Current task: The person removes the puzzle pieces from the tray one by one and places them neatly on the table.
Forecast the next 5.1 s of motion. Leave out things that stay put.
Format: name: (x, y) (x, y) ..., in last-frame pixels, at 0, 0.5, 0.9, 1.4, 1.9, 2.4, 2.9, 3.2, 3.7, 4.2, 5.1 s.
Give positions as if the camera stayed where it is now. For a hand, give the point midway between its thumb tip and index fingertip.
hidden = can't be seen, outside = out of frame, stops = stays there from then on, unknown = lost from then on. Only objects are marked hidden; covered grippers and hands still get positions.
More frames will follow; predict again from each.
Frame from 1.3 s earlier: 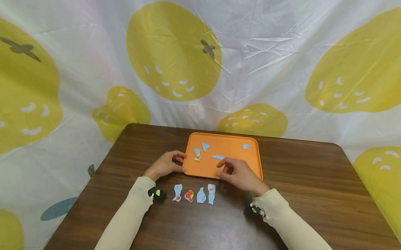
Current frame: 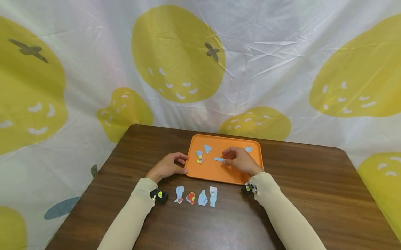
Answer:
narrow pale blue strip puzzle piece: (219, 160) (220, 160) (220, 160) (221, 166) (226, 162) (226, 162) (227, 166) (229, 168) (231, 170) (230, 174) (228, 194)
right hand: (223, 156) (224, 158) (222, 159) (224, 163) (227, 160) (228, 159) (228, 161) (230, 164) (233, 166) (233, 171) (230, 187)

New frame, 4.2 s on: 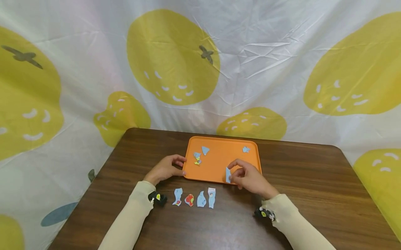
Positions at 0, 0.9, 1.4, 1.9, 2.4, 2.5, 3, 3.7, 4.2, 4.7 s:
narrow pale blue strip puzzle piece: (228, 175) (226, 194) (223, 199) stops
right hand: (230, 171) (228, 188) (224, 193) (222, 193) (222, 189) (222, 187) (219, 174) (230, 154) (243, 147) (245, 147)

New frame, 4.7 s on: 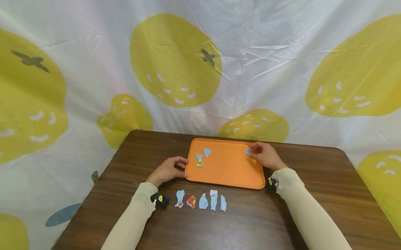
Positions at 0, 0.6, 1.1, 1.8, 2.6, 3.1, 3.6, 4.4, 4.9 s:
star-shaped pale blue puzzle piece: (248, 151) (248, 153) (248, 155) (249, 156) (250, 155) (250, 156) (248, 160) (240, 168) (240, 178)
right hand: (247, 149) (246, 150) (247, 151) (249, 154) (249, 154) (249, 155) (245, 158) (240, 167) (240, 175)

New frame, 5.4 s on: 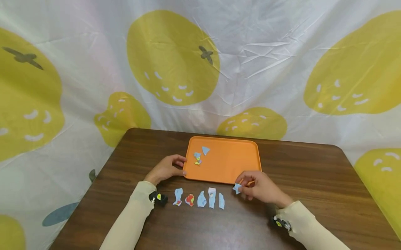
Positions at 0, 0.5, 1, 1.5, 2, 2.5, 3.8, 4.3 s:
star-shaped pale blue puzzle piece: (237, 188) (233, 200) (232, 205) stops
right hand: (237, 185) (234, 195) (233, 200) (233, 197) (231, 190) (227, 179) (213, 149) (210, 145)

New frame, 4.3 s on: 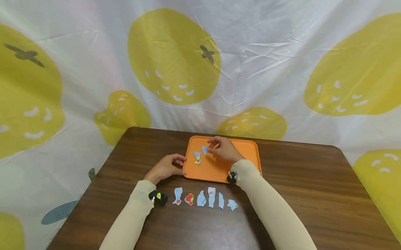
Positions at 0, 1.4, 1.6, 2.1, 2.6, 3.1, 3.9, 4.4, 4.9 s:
triangular pale blue puzzle piece: (206, 149) (209, 152) (209, 152) (210, 152) (212, 154) (217, 159) (227, 171) (234, 183) (242, 192)
right hand: (210, 145) (209, 151) (208, 151) (209, 150) (212, 152) (217, 157) (226, 167) (233, 178) (241, 188)

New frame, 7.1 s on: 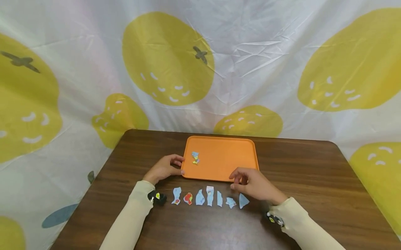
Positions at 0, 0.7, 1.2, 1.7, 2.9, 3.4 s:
right hand: (231, 180) (215, 166) (206, 155) (198, 150) (196, 155) (198, 155)

